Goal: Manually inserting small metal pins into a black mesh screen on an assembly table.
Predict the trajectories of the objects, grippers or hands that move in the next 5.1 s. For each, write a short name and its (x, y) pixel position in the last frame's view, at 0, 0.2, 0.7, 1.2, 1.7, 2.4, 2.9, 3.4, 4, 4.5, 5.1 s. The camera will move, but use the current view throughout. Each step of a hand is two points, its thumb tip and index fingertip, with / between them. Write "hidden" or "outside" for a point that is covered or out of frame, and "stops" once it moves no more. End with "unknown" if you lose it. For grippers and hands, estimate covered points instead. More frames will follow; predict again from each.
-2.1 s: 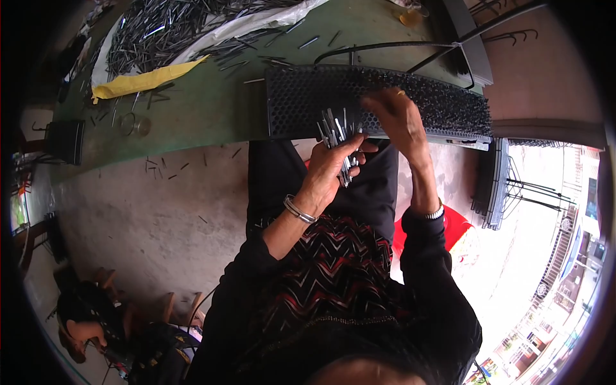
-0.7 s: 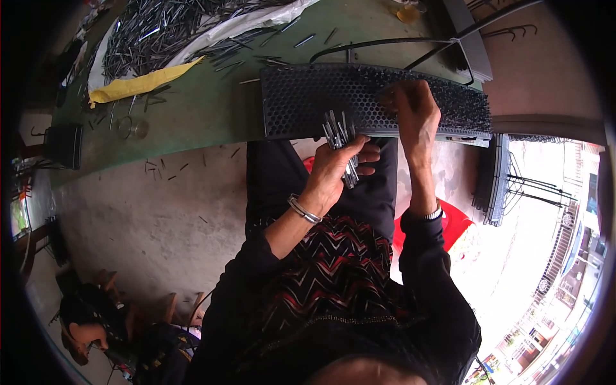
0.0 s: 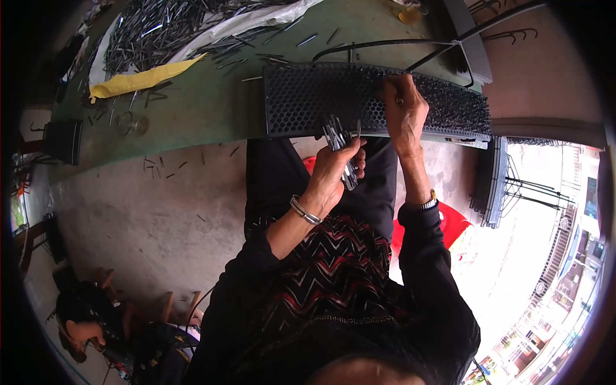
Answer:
right hand: (389, 83)/(390, 82) (388, 83)/(388, 82) (379, 87)/(384, 83) (397, 101)/(400, 100) (389, 88)/(391, 86) (373, 138)/(371, 134) (378, 133)/(376, 131) (375, 132)/(374, 130) (377, 132)/(374, 128) (378, 133)/(375, 132) (410, 99)/(411, 95)

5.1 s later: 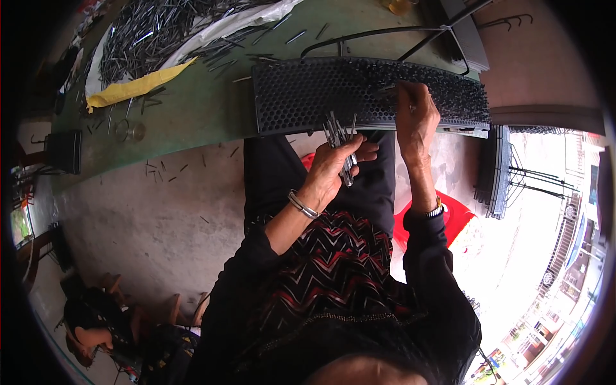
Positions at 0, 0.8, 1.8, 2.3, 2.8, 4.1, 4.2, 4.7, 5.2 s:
bundle of small metal pins: (341, 144) (343, 148) (347, 151) (351, 153) (360, 159) stops
left hand: (360, 136)/(365, 140) (356, 135)/(363, 140) (367, 140)/(374, 149) (372, 142)/(380, 153) (380, 153)/(384, 167) (384, 156)/(379, 176) (383, 157)/(381, 176) (384, 161)/(388, 174) (385, 159)/(387, 172)
right hand: (402, 89)/(403, 85) (398, 89)/(397, 84) (376, 130)/(374, 123) (396, 99)/(399, 96) (378, 135)/(377, 126) (393, 109)/(396, 105) (389, 119)/(390, 113) (411, 114)/(410, 115) (396, 110)/(398, 108)

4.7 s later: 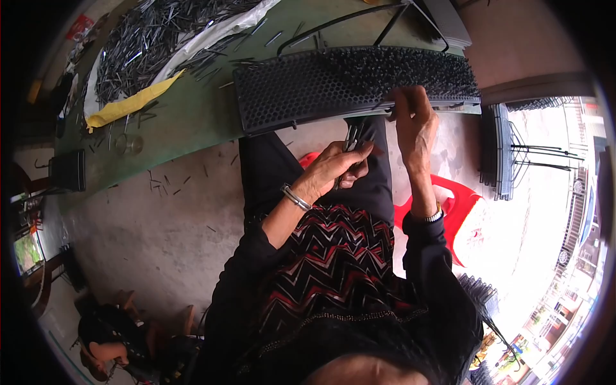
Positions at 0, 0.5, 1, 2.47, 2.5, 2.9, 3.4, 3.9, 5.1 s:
bundle of small metal pins: (353, 146) (351, 147) (352, 147) (301, 111) (301, 111) (288, 110) (286, 118) (290, 119) (205, 107)
left hand: (371, 144)/(378, 158) (371, 142)/(376, 156) (373, 144)/(380, 151) (321, 89)/(326, 96) (321, 89)/(325, 96) (306, 94)/(312, 102) (301, 98)/(309, 104) (306, 98)/(313, 102) (213, 90)/(215, 95)
right hand: (392, 95)/(392, 96) (378, 94)/(379, 91) (378, 124)/(378, 125) (353, 61)/(350, 65) (352, 59)/(349, 64) (356, 42)/(356, 43) (333, 52)/(337, 47) (342, 72)/(338, 74) (334, 98)/(332, 108)

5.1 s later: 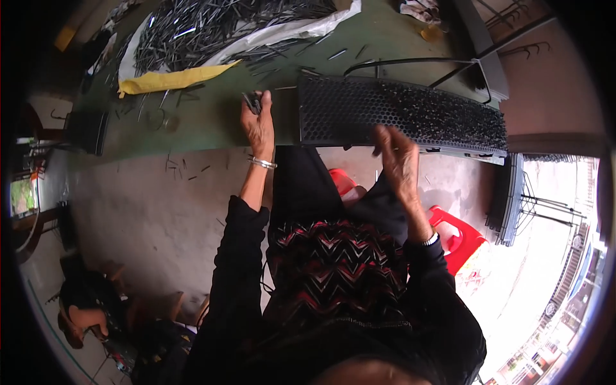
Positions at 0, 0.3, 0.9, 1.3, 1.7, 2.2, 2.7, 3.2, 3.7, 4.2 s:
bundle of small metal pins: (254, 104) (248, 101) (268, 103) (292, 95) (354, 143) (360, 149) (359, 146) (358, 147) (362, 150) (364, 148)
black mesh screen with hanger frame: (401, 114) (401, 114) (412, 119) (412, 114) (418, 114) stops
left hand: (266, 90)/(266, 94) (264, 87)/(266, 95) (287, 87)/(290, 97) (312, 88)/(308, 102) (370, 147)/(374, 144) (380, 150)/(381, 154) (377, 145)/(379, 152) (375, 144)/(379, 150) (377, 140)/(385, 144) (379, 141)/(384, 147)
right hand: (381, 129)/(376, 137) (391, 141)/(372, 150) (394, 135)/(370, 140) (405, 132)/(383, 140) (384, 137)/(377, 136) (391, 140)/(386, 142) (388, 141)/(384, 137) (400, 136)/(397, 136) (416, 86)/(417, 84) (408, 81)/(409, 78)

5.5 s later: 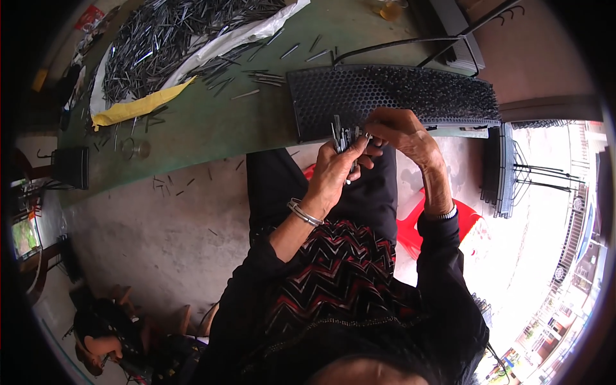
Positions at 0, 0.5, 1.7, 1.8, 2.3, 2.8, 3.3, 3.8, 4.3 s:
bundle of small metal pins: (345, 144) (342, 140) (344, 150) (346, 150) (343, 148) (344, 149) (348, 155) stops
right hand: (371, 132)/(368, 131) (374, 127)/(371, 127) (389, 79)/(390, 76) (390, 80)/(391, 74) (374, 125)/(372, 120) (392, 122)/(386, 120) (410, 92)/(410, 89) (398, 92)/(397, 85) (380, 136)/(378, 130)

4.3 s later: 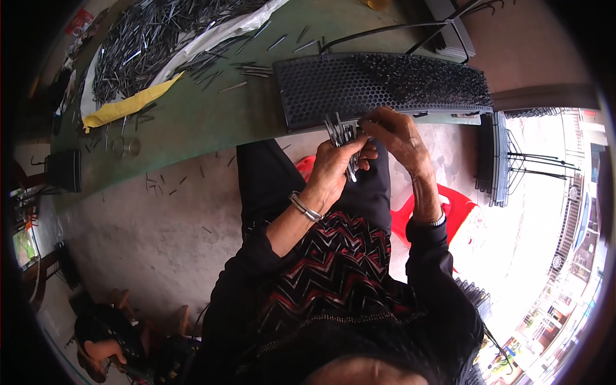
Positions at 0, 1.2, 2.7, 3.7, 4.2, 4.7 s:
right hand: (371, 123)/(368, 118) (394, 86)/(395, 78) (379, 126)/(377, 130) (381, 132)/(380, 132) (407, 112)/(406, 110) (415, 93)/(414, 90)

